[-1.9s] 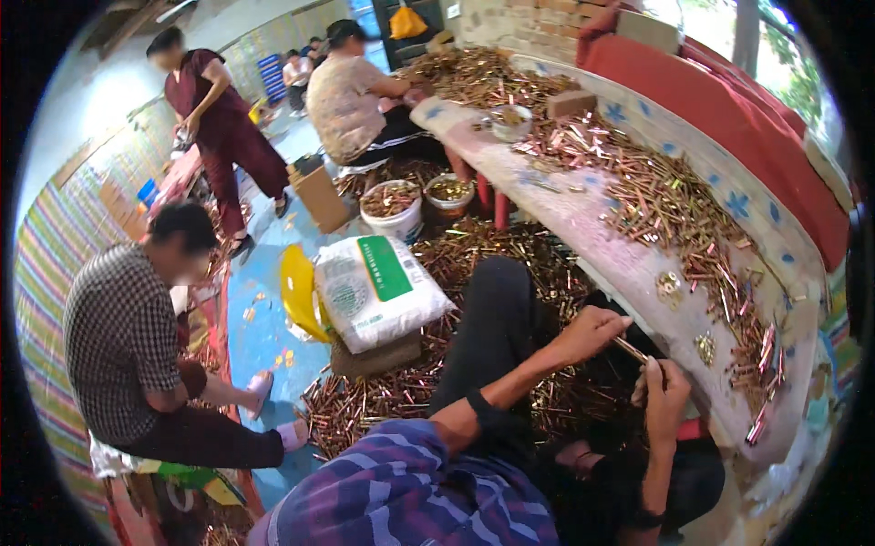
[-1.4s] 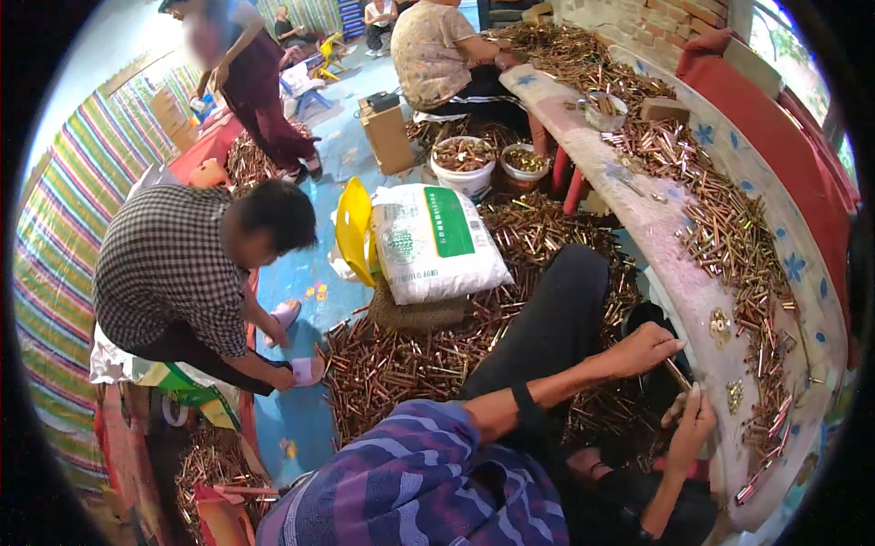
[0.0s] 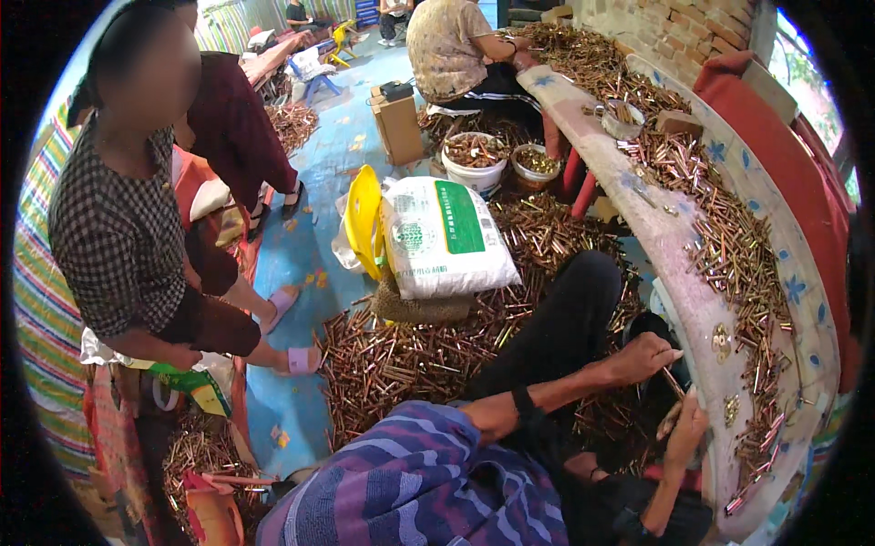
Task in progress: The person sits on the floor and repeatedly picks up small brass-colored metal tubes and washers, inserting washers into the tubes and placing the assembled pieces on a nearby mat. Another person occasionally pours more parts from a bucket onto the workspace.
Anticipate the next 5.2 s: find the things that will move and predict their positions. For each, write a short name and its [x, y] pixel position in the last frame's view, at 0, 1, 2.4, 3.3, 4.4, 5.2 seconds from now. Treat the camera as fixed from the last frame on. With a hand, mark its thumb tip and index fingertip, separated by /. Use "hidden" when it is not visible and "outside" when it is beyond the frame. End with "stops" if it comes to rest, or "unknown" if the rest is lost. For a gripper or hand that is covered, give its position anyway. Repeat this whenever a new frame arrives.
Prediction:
brass threaded bolt: hidden hidden hidden [746, 360] [701, 349] [700, 358]
left hand: [681, 353]/[652, 362] [674, 358]/[656, 369] [693, 351]/[684, 351] [696, 358]/[689, 357] stops
right hand: [687, 394]/[673, 417] [692, 387]/[665, 424] [737, 354]/[743, 347] [759, 363]/[751, 362] [715, 366]/[722, 374] [728, 354]/[720, 353]

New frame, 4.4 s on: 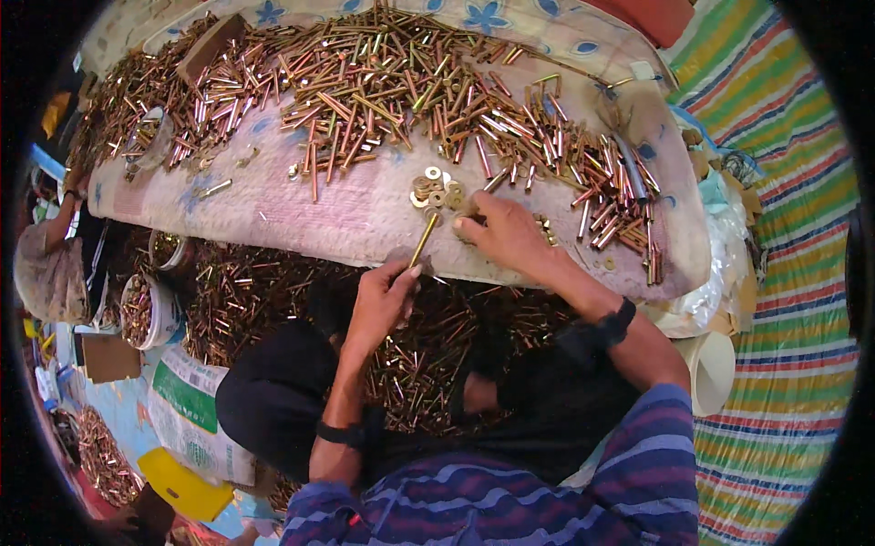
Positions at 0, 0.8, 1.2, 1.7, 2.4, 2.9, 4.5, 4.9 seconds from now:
brass threaded bolt: [425, 239] [435, 248] [426, 247] [438, 239] [437, 236] [444, 240] [450, 247] [462, 239]
flat brass washer: hidden [455, 224] [445, 223] [423, 260] [421, 260] [429, 260] hidden hidden
brass sleeve tube: [496, 180] [496, 180] [496, 180] [490, 187] [471, 192] [484, 210] [451, 248] [457, 242]
left hand: [416, 270]/[421, 276] [424, 271]/[429, 269] [417, 269]/[422, 272] [424, 267]/[429, 272] [423, 267]/[426, 266] [431, 265]/[433, 263] [441, 271]/[448, 272] [455, 269]/[460, 272]
right hand: [464, 226]/[482, 215] [459, 221]/[449, 223] [451, 220]/[438, 227] [500, 191]/[490, 172] [498, 206]/[495, 192] [517, 205]/[508, 197] [530, 242]/[530, 228] [528, 238]/[530, 226]

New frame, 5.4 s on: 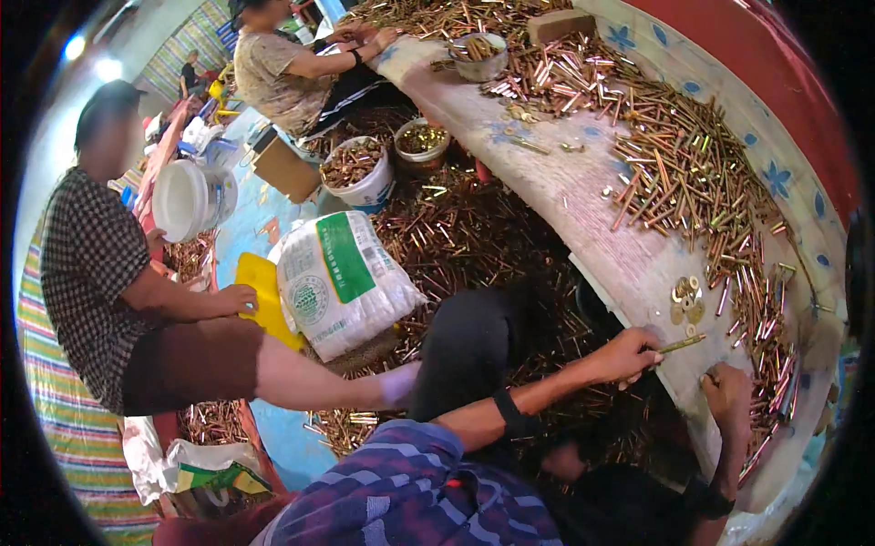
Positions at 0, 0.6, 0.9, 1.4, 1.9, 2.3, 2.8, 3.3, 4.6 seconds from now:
brass threaded bolt: [680, 344] [673, 344] [674, 349] [674, 354] [674, 360] [675, 360] [673, 358] [664, 347] [658, 349]
brass sleeve tube: [680, 344] [673, 344] [672, 350] [673, 354] [674, 360] [675, 360] [673, 358] [664, 347] [658, 349]
small brass cone nut: hidden [707, 351] [709, 350] [703, 353] [701, 361] [703, 360] [696, 361] [686, 354] hidden
left hand: [660, 358]/[659, 362] [652, 357]/[653, 361] [653, 362]/[652, 365] [648, 365]/[645, 367] [645, 368]/[648, 366] [648, 366]/[646, 364] [654, 353]/[644, 366] [652, 322]/[629, 348] [649, 321]/[630, 347]
right hand: [708, 380]/[713, 378] [707, 357]/[707, 356] [705, 360]/[707, 349] [700, 366]/[705, 348] [701, 375]/[707, 358] [703, 374]/[709, 360] [699, 371]/[704, 363] [692, 357]/[691, 366] [684, 355]/[679, 371]

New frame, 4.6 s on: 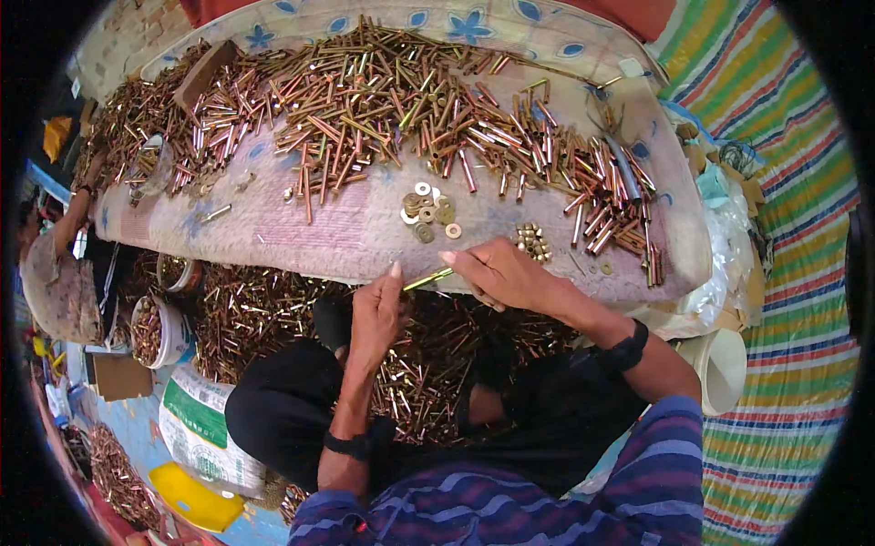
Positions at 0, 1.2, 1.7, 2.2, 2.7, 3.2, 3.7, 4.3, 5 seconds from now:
copper-colored threaded bolt: hidden hidden hidden hidden [498, 144] [438, 262] [419, 251] [436, 264] [425, 252]
flat brass washer: [453, 231] [453, 231] [453, 231] [453, 231] [453, 231] [454, 235] [455, 239] [449, 238] [415, 274]
left hand: [397, 266]/[404, 300] [384, 263]/[396, 295] [396, 267]/[408, 288] [404, 271]/[408, 291] [413, 273]/[415, 282] [433, 285]/[439, 285] [419, 278]/[423, 289] [430, 287]/[430, 287] [417, 283]/[423, 281]
right hand: [450, 266]/[468, 277] [443, 267]/[475, 289] [450, 262]/[480, 278] [460, 147]/[451, 135] [499, 146]/[504, 134] [452, 254]/[445, 248] [457, 244]/[471, 230] [451, 232]/[447, 233] [463, 195]/[465, 189]

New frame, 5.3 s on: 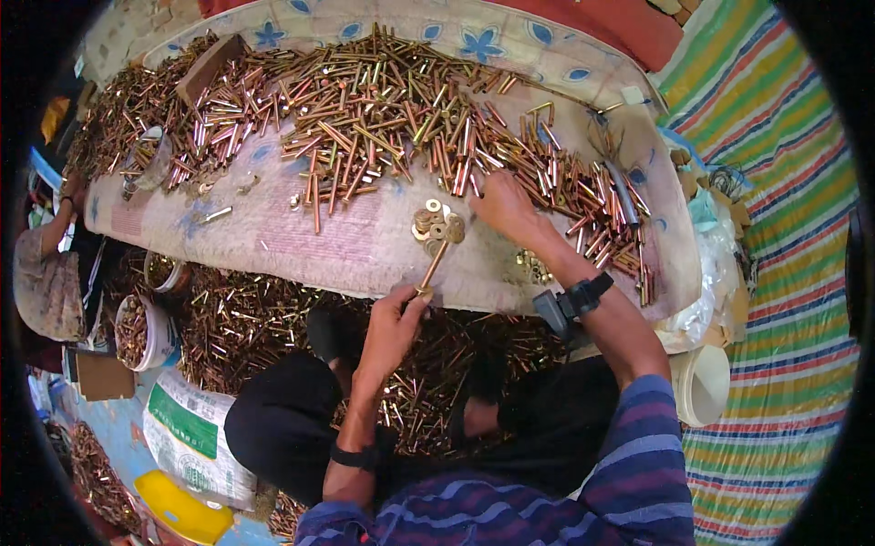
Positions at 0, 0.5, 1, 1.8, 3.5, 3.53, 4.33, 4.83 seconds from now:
copper-colored threaded bolt: [433, 266] [449, 274] [459, 277] [454, 290] [458, 295] stops
flat brass washer: [424, 291] [436, 298] [440, 303] hidden hidden hidden hidden hidden
copper-colored sleeve tube: [476, 186] [488, 239] [502, 241] [473, 286] [461, 298] stops
left hand: [424, 300]/[425, 301] [433, 306]/[436, 302] [437, 310]/[439, 306] [446, 315]/[449, 308] [439, 315]/[439, 312] [438, 316]/[439, 311] [448, 322]/[443, 320] [443, 321]/[439, 321]
right hand: [477, 198]/[488, 197] [492, 232]/[488, 237] [496, 243]/[495, 248] [458, 308]/[456, 303] [490, 281]/[488, 274] [490, 282]/[490, 277] [482, 290]/[500, 297] [476, 280]/[497, 290]

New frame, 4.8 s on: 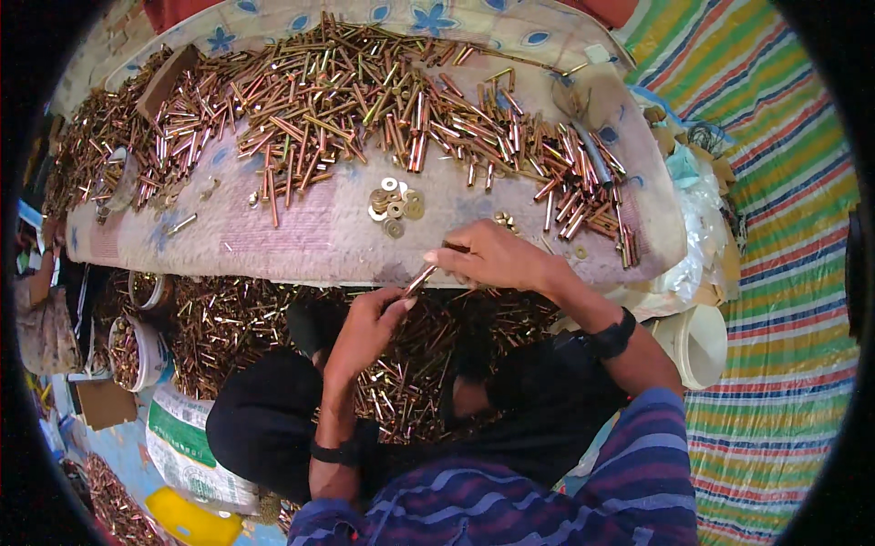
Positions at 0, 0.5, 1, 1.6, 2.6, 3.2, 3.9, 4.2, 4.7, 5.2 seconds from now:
copper-colored threaded bolt: [420, 278] [430, 283] [455, 311] hidden hidden hidden hidden hidden hidden hidden
copper-colored sleeve tube: [420, 278] [430, 283] [455, 311] hidden hidden hidden hidden hidden hidden hidden
small brass cone nut: [433, 263] [452, 266] [473, 292] hidden hidden hidden hidden hidden hidden hidden
brass threaded bolt: hidden hidden hidden hidden [382, 249] [371, 248] [410, 258] [420, 265] [412, 263] [411, 258]
flat brass washer: hidden hidden hidden hidden hidden [417, 208] [432, 224] [431, 238] [418, 255] [404, 281]
left hand: [410, 301]/[408, 302] [413, 307]/[411, 308] [445, 335]/[433, 326] [434, 323]/[423, 307] [383, 269]/[397, 286] [380, 270]/[391, 281] [412, 288]/[416, 286] [416, 290]/[420, 279] [407, 290]/[412, 283] [407, 290]/[414, 285]
right hand: [436, 255]/[463, 264] [459, 217]/[478, 233] [431, 171]/[440, 166] [422, 151]/[443, 159] [494, 214]/[496, 216] [424, 216]/[435, 200] [440, 225]/[439, 229] [435, 235]/[428, 239] [427, 260]/[428, 260] [491, 166]/[504, 158]

